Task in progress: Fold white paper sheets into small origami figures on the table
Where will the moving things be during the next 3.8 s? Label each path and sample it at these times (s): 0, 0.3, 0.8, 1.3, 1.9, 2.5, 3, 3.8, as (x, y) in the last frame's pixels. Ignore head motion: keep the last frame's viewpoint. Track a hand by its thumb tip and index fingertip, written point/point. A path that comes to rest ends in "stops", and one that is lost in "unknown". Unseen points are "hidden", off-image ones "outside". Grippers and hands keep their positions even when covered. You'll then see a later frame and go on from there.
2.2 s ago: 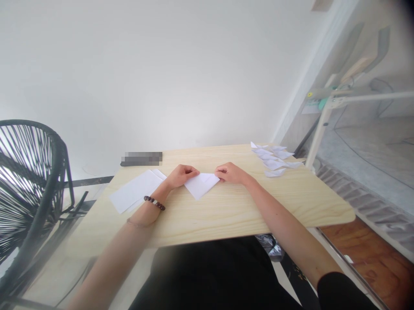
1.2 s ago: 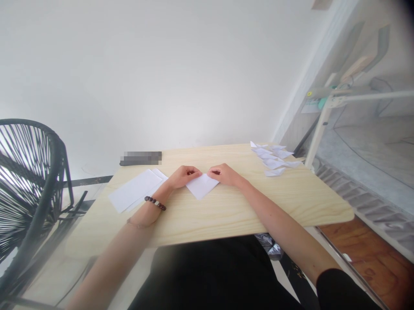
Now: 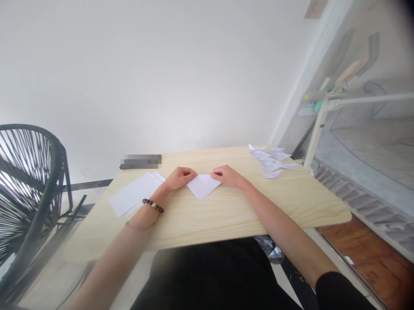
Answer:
partly folded white paper: (202, 185) (199, 186) (199, 185) (199, 185) (200, 186) (200, 186) (198, 183) (198, 168)
left hand: (198, 174)/(197, 178) (200, 175)/(200, 177) (198, 174)/(199, 177) (198, 174)/(198, 177) (198, 174)/(198, 178) (198, 174)/(199, 178) (197, 171)/(198, 174) (197, 158)/(198, 161)
right hand: (214, 176)/(217, 181) (209, 176)/(214, 181) (210, 175)/(212, 180) (209, 175)/(212, 181) (209, 176)/(213, 181) (209, 176)/(212, 181) (208, 174)/(209, 179) (207, 159)/(210, 166)

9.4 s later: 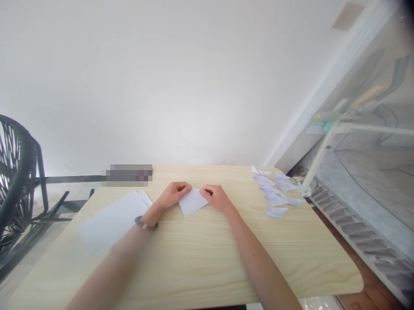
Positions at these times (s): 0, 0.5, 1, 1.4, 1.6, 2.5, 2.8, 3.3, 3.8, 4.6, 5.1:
partly folded white paper: (192, 201) (190, 203) (191, 199) (193, 197) (193, 198) (194, 193) (195, 188) (198, 181) stops
left hand: (191, 188)/(192, 194) (193, 190)/(194, 195) (190, 188)/(195, 187) (183, 189)/(193, 189) (185, 193)/(194, 190) (188, 189)/(193, 187) (188, 188)/(192, 184) (191, 192)/(196, 185) (194, 196)/(199, 188) (195, 196)/(200, 193) (194, 197)/(203, 189)
right hand: (203, 192)/(204, 198) (202, 193)/(200, 199) (204, 189)/(202, 193) (205, 187)/(204, 192) (206, 187)/(204, 190) (208, 186)/(205, 183) (201, 192)/(200, 190) (205, 190)/(204, 188) (205, 187)/(204, 189) (207, 186)/(210, 187) (207, 187)/(210, 189)

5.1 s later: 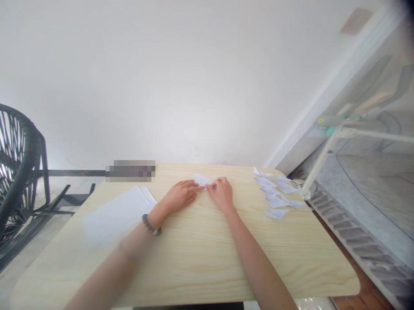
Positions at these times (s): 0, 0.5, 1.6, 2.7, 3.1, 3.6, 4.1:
right hand: (209, 185)/(212, 188) (209, 185)/(212, 187) (209, 185)/(212, 187) (208, 189)/(212, 184) (217, 189)/(214, 183) (207, 190)/(211, 187) (218, 186)/(215, 182)

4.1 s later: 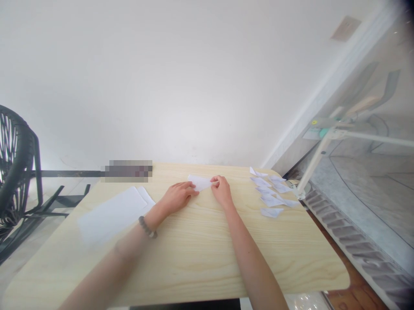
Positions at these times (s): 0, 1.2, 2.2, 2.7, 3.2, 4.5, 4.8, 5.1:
partly folded white paper: (200, 183) (199, 184) (196, 186) (196, 189) (195, 190) (197, 184) stops
left hand: (189, 195)/(199, 194) (192, 196)/(202, 196) (191, 190)/(191, 181) (188, 186)/(188, 181) (189, 185)/(189, 185) (193, 186)/(190, 179) (191, 186)/(190, 178) (194, 189)/(192, 184)
right hand: (215, 186)/(212, 182) (213, 185)/(210, 180) (203, 188)/(204, 180) (204, 189)/(203, 181) (207, 185)/(205, 183) (205, 187)/(204, 186) (206, 186)/(206, 189) (208, 184)/(206, 185)

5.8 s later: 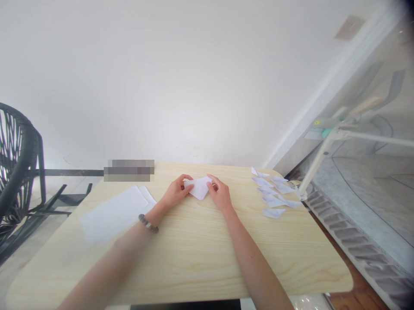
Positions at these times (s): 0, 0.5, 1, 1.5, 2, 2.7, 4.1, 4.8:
right hand: (210, 184)/(208, 175) (209, 185)/(210, 176) (208, 185)/(208, 177) (209, 185)/(206, 178) (209, 186)/(205, 179) (211, 186)/(207, 182) (202, 190)/(202, 188) (200, 191)/(202, 189)

